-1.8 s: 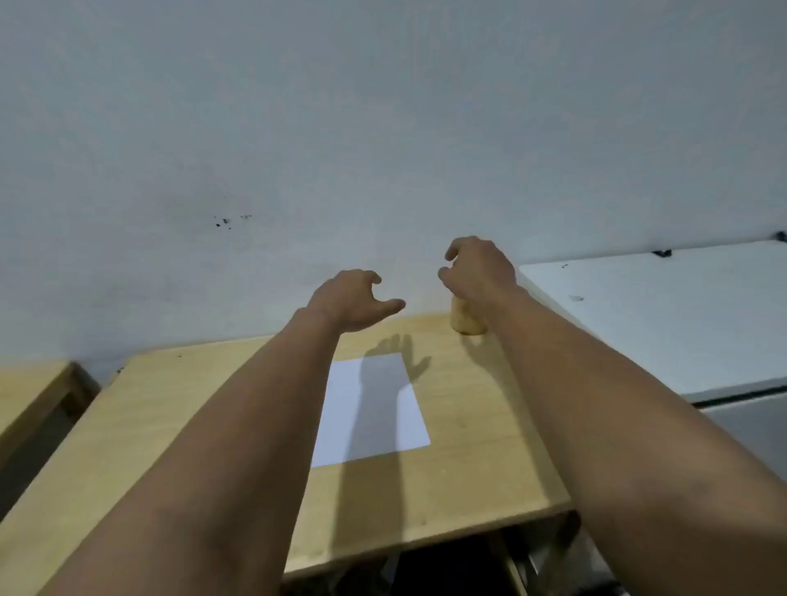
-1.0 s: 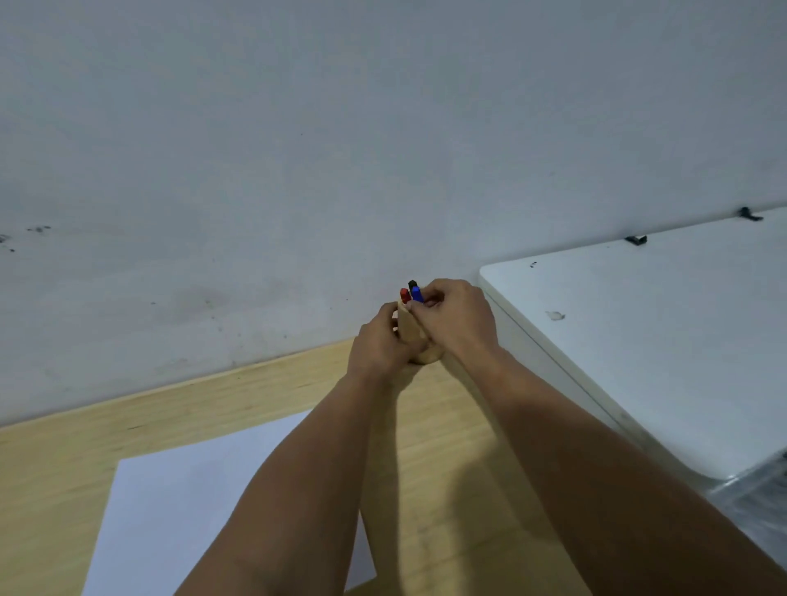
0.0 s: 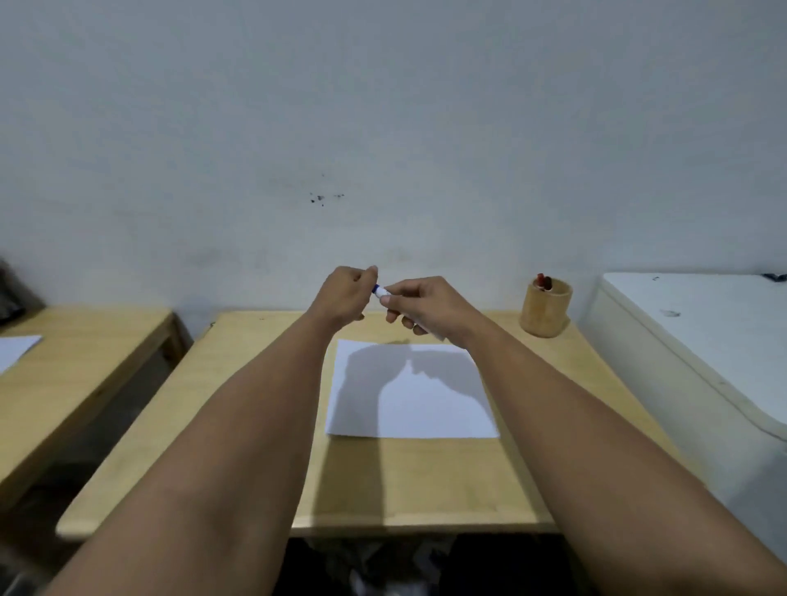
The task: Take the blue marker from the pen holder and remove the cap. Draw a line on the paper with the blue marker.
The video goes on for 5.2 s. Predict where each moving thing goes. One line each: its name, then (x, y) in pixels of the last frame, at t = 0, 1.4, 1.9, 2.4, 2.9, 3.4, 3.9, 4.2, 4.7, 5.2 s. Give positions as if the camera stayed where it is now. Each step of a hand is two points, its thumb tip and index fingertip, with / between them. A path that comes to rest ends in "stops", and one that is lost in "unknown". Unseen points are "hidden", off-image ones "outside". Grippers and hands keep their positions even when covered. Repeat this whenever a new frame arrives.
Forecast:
blue marker with white barrel: (403, 307) (378, 363) (386, 348) (370, 329) (367, 328) (363, 329) (371, 325) (377, 306) (389, 331) (373, 321)
blue marker cap: (374, 289) (309, 351) (307, 347) (307, 347) (307, 347) (307, 347) (307, 347) (307, 347) (320, 322) (358, 304)
left hand: (371, 268)/(371, 302) (315, 356)/(313, 341) (342, 415)/(337, 372) (342, 414)/(337, 370) (339, 413)/(311, 364) (338, 415)/(310, 364) (340, 416)/(312, 368) (314, 349)/(300, 327) (315, 319)/(320, 321) (353, 295)/(358, 298)
right hand: (384, 300)/(378, 302) (360, 364)/(367, 344) (367, 340)/(369, 328) (344, 318)/(349, 338) (350, 332)/(352, 342) (346, 332)/(349, 347) (352, 327)/(353, 338) (350, 290)/(356, 314) (383, 314)/(375, 307) (371, 322)/(368, 314)

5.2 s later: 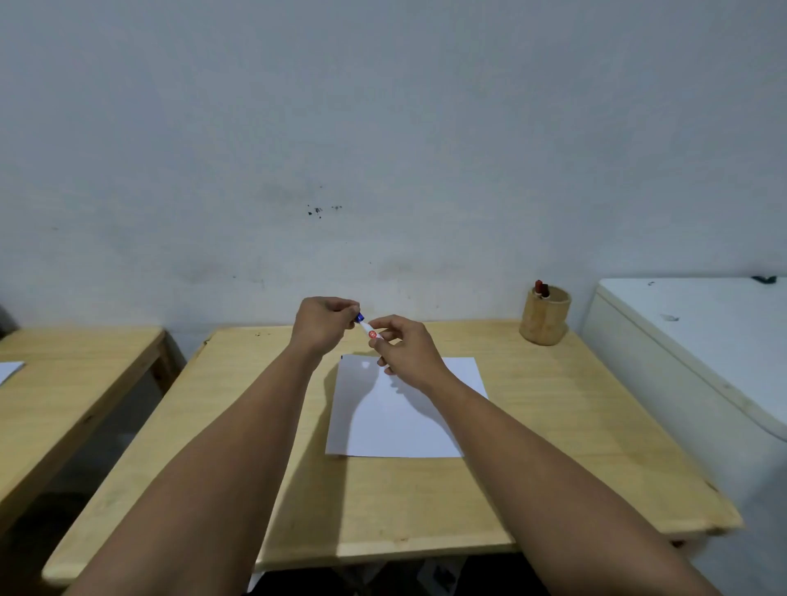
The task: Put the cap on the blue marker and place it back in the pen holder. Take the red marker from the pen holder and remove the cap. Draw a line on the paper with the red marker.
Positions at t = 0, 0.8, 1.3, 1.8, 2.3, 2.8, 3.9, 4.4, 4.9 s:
blue marker with white barrel: (374, 335) (561, 226) (550, 279) (540, 293) stops
blue marker cap: (359, 318) (571, 188) (554, 262) (542, 285) stops
red marker with white barrel: (536, 294) (536, 294) (536, 294) (548, 279) (542, 268) (393, 319) (385, 337) (371, 398) (376, 341)
red marker cap: (539, 286) (539, 286) (539, 286) (547, 272) (511, 223) (352, 298) hidden (315, 362) (315, 362)
left hand: (353, 310)/(359, 312) (505, 291)/(483, 268) (557, 322)/(522, 284) (552, 322)/(531, 287) (481, 273)/(477, 275) (346, 271)/(341, 312) (320, 356)/(299, 363) (351, 444)/(332, 381) (352, 456)/(331, 386)
right hand: (373, 336)/(369, 328) (562, 212)/(562, 209) (544, 270)/(550, 262) (536, 275)/(542, 282) (510, 225)/(502, 229) (360, 310)/(361, 313) (371, 331)/(365, 330) (344, 413)/(355, 383) (355, 333)/(352, 342)

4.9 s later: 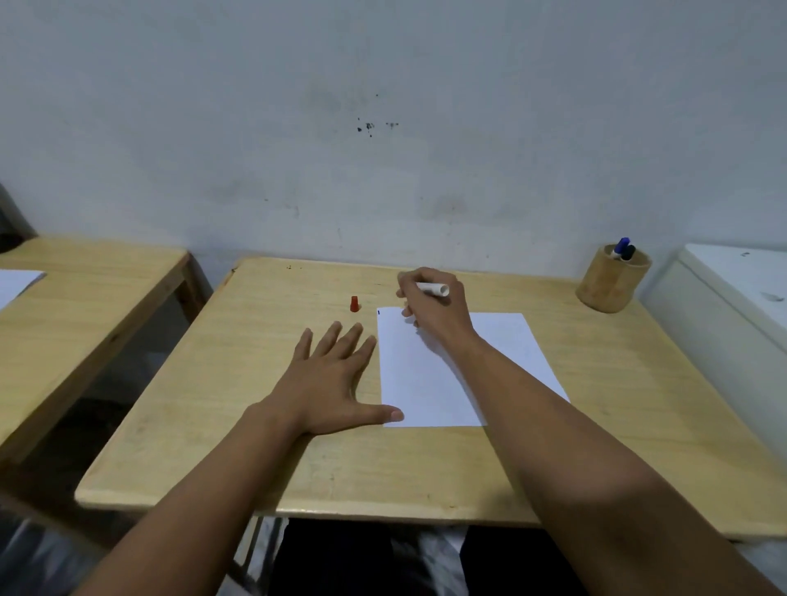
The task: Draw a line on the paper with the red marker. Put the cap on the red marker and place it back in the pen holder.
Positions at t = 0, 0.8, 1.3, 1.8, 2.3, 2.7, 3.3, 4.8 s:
red marker with white barrel: (427, 289) (416, 296) (412, 296) (425, 290) (451, 267) (462, 267) (481, 253) (609, 249)
red marker cap: (354, 304) (354, 304) (354, 304) (354, 304) (353, 295) (392, 272) (469, 226) (612, 237)
left hand: (397, 411)/(372, 332) (398, 398)/(361, 327) (399, 397)/(361, 329) (387, 356)/(361, 328) (360, 295)/(360, 288) (414, 236)/(412, 234) (468, 213)/(472, 215) (636, 273)/(609, 260)
right hand: (404, 276)/(399, 287) (392, 297)/(397, 316) (388, 300)/(392, 316) (394, 280)/(401, 298) (434, 271)/(427, 256) (462, 271)/(460, 262) (488, 266)/(481, 251) (622, 242)/(632, 251)

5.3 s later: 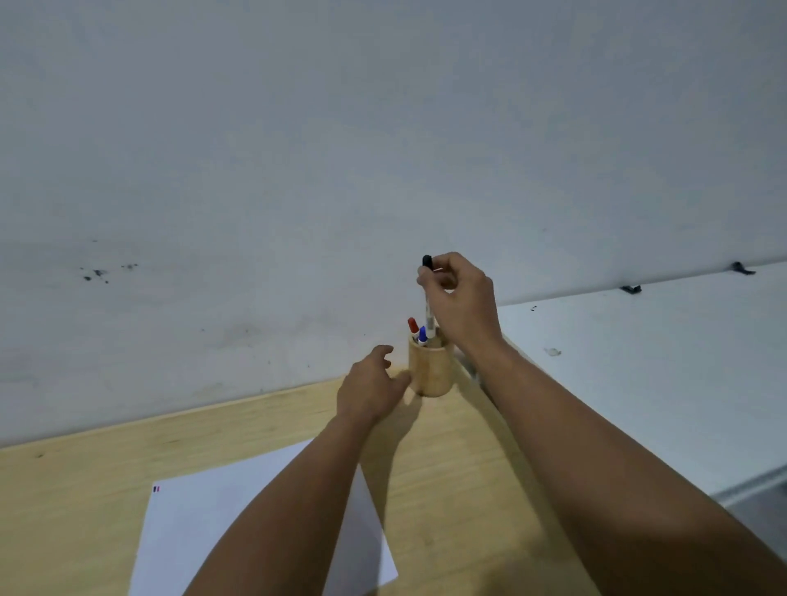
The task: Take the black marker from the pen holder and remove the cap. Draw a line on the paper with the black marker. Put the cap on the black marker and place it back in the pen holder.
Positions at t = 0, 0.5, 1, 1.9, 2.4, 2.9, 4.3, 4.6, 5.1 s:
black marker with white barrel: (429, 305) (270, 413) (126, 445) (186, 377) (233, 407) (202, 446) (210, 451) (215, 425) (212, 387)
black marker cap: (428, 263) (210, 385) (76, 449) (102, 483) (90, 495) (90, 495) (90, 495) (99, 486) (148, 382)
left hand: (412, 371)/(391, 346) (191, 358)/(198, 421) (77, 418)/(62, 464) (129, 465)/(90, 488) (131, 570)/(132, 499) outside/(129, 510) (88, 515)/(85, 481) (109, 488)/(120, 481) (133, 372)/(147, 372)
right hand: (423, 269)/(426, 274) (226, 396)/(224, 401) (91, 455)/(98, 465) (188, 384)/(171, 368) (193, 396)/(185, 421) (165, 457)/(170, 479) (155, 457)/(177, 481) (151, 435)/(173, 446) (211, 398)/(199, 380)

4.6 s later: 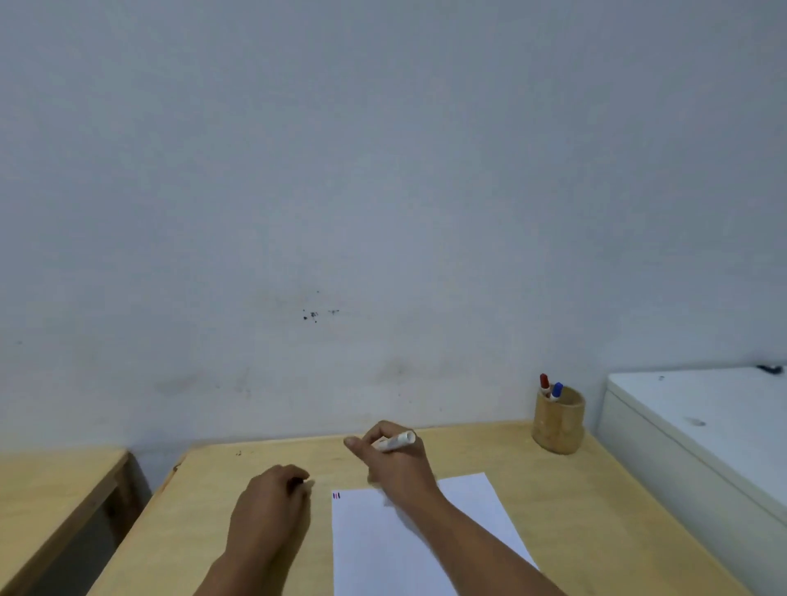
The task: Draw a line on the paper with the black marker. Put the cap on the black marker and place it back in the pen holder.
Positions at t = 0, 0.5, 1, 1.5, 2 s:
black marker with white barrel: (392, 444) (407, 410) (450, 411) (596, 359) (562, 385)
black marker cap: (295, 483) (365, 398) (434, 398) (598, 324) hidden
left hand: (302, 487)/(308, 482) (357, 389)/(364, 391) (424, 389)/(433, 395) (559, 427)/(513, 381) (566, 420)/(539, 388)
right hand: (350, 444)/(366, 456) (407, 417)/(404, 401) (441, 416)/(446, 406) (595, 339)/(597, 334) (560, 376)/(564, 361)

